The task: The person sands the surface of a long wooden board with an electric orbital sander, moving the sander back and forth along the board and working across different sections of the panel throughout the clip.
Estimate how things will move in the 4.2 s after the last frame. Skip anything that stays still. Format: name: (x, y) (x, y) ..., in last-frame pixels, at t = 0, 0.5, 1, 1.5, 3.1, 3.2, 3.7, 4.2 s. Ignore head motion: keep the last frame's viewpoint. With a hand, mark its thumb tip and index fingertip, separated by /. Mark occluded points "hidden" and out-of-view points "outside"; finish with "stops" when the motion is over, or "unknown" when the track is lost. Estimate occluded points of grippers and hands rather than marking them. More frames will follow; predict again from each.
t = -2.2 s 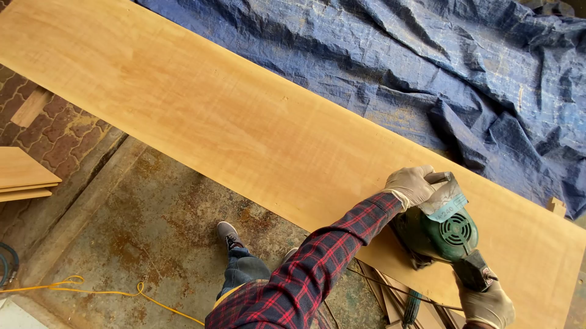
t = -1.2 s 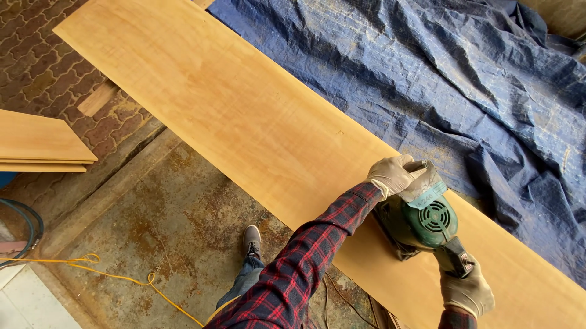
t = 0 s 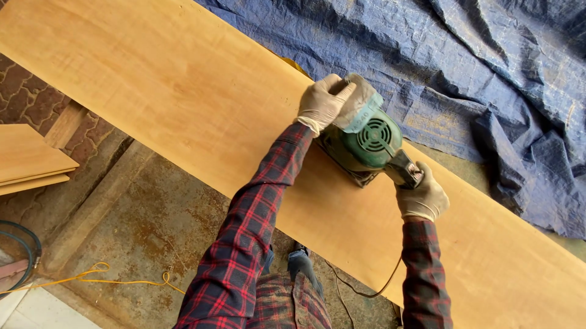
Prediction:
green electric orbital sander: (368, 142) (319, 101) (354, 113) (426, 151) (468, 174) (462, 175) (409, 159) (337, 108)
left hand: (354, 86)/(342, 95) (289, 41)/(286, 54) (330, 54)/(324, 68) (413, 96)/(398, 108) (469, 134)/(455, 136) (459, 135)/(444, 137) (398, 108)/(387, 115) (318, 52)/(312, 62)
right hand: (398, 174)/(417, 164) (354, 141)/(371, 119) (390, 151)/(403, 132) (450, 187)/(467, 171) (510, 195)/(526, 181) (488, 203)/(505, 189) (430, 197)/(452, 184) (368, 150)/(385, 139)

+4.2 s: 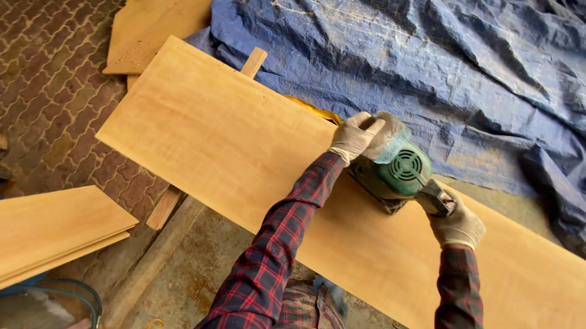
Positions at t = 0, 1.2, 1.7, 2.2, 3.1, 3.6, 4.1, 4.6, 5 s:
green electric orbital sander: (397, 168) (346, 131) (417, 175) (485, 216) outside (569, 306) (495, 286) (416, 236) (362, 193)
left hand: (383, 123)/(375, 129) (326, 80)/(328, 76) (401, 123)/(398, 128) (484, 166)/(468, 173) outside/(582, 238) (577, 273)/(552, 258) (492, 248)/(478, 244) (406, 190)/(400, 188) (346, 144)/(345, 146)
right hand: (428, 206)/(444, 195) (391, 171)/(398, 158) (458, 218)/(471, 203) (519, 267)/(538, 252) outside outside (512, 324)/outside (433, 272)/(458, 275) (387, 230)/(410, 221)

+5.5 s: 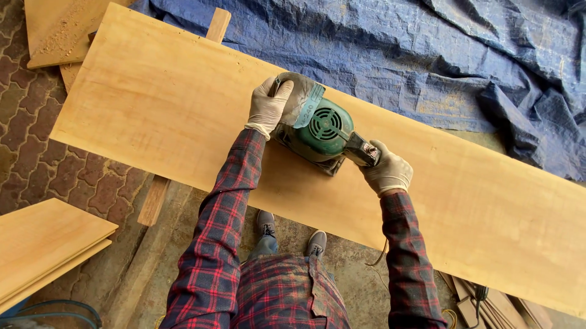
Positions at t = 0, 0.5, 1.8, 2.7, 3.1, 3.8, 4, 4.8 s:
green electric orbital sander: (321, 129) (352, 151) (465, 220) (375, 184) (296, 154) (281, 151) (288, 155) (364, 185)
left hand: (290, 83)/(291, 86) (324, 109)/(321, 115) (451, 197)/(442, 190) (351, 144)/(345, 150) (257, 108)/(258, 106) (236, 105)/(237, 104) (242, 111)/(246, 112) (330, 146)/(331, 147)
right hand: (357, 160)/(371, 144) (388, 180)/(399, 165) (485, 238)/(501, 227) (401, 210)/(418, 198) (330, 182)/(345, 164) (319, 179)/(329, 158) (327, 184)/(338, 162) (401, 208)/(412, 189)

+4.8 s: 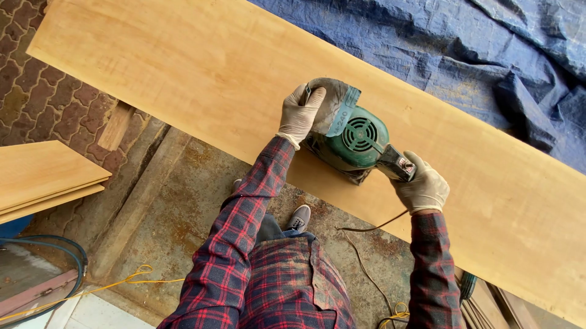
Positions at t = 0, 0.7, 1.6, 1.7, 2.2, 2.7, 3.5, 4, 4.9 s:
green electric orbital sander: (354, 140) (451, 203) (397, 188) (384, 179) (307, 137) (270, 118) (330, 157) (401, 192) (522, 258)
left hand: (322, 89)/(324, 92) (428, 168)/(421, 164) (372, 147)/(369, 149) (359, 137)/(356, 140) (275, 90)/(278, 87) (235, 67)/(236, 61) (298, 109)/(297, 101) (373, 147)/(372, 142) (515, 230)/(507, 226)
right hand: (391, 173)/(406, 154) (478, 227)/(497, 220) (422, 215)/(442, 207) (407, 209)/(429, 201) (341, 168)/(357, 153) (322, 154)/(327, 149) (387, 190)/(391, 191) (452, 224)/(459, 211) (556, 287)/(574, 274)

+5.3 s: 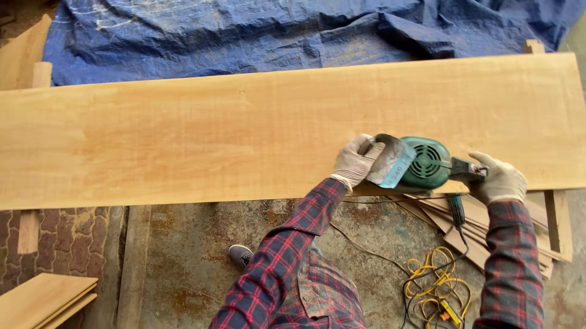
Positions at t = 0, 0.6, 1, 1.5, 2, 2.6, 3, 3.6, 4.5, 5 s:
green electric orbital sander: (417, 164) (406, 155) (367, 146) (342, 144) (317, 143) (303, 150) (296, 152) (296, 149) (279, 151) (229, 158)
left hand: (382, 145)/(378, 146) (369, 132)/(366, 134) (329, 123)/(331, 124) (301, 118)/(302, 124) (278, 120)/(280, 123) (256, 129)/(258, 130) (251, 131)/(253, 132) (252, 130)/(254, 133) (235, 132)/(239, 130) (185, 134)/(188, 131)
right hand: (464, 174)/(471, 155) (447, 170)/(461, 154) (409, 160)/(420, 144) (383, 159)/(392, 140) (360, 158)/(368, 139) (351, 160)/(354, 139) (342, 161)/(346, 140) (340, 157)/(343, 139) (321, 162)/(326, 143) (281, 164)/(280, 143)

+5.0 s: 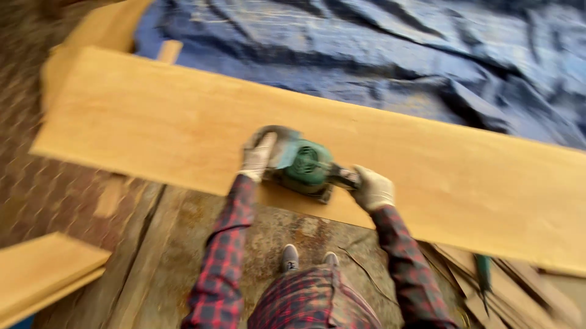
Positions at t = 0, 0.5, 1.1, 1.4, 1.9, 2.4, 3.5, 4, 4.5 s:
green electric orbital sander: (303, 167) (316, 169) (348, 187) (377, 193) (436, 205) (499, 219) outside outside outside
left hand: (272, 135)/(274, 133) (282, 133)/(281, 129) (312, 149)/(310, 143) (340, 153)/(336, 146) (399, 167)/(395, 161) (474, 177)/(471, 171) outside outside outside
right hand: (349, 187)/(354, 167) (367, 192)/(373, 184) (405, 212)/(411, 203) (435, 220)/(440, 213) (492, 232)/(498, 216) (550, 253)/(560, 236) outside outside outside

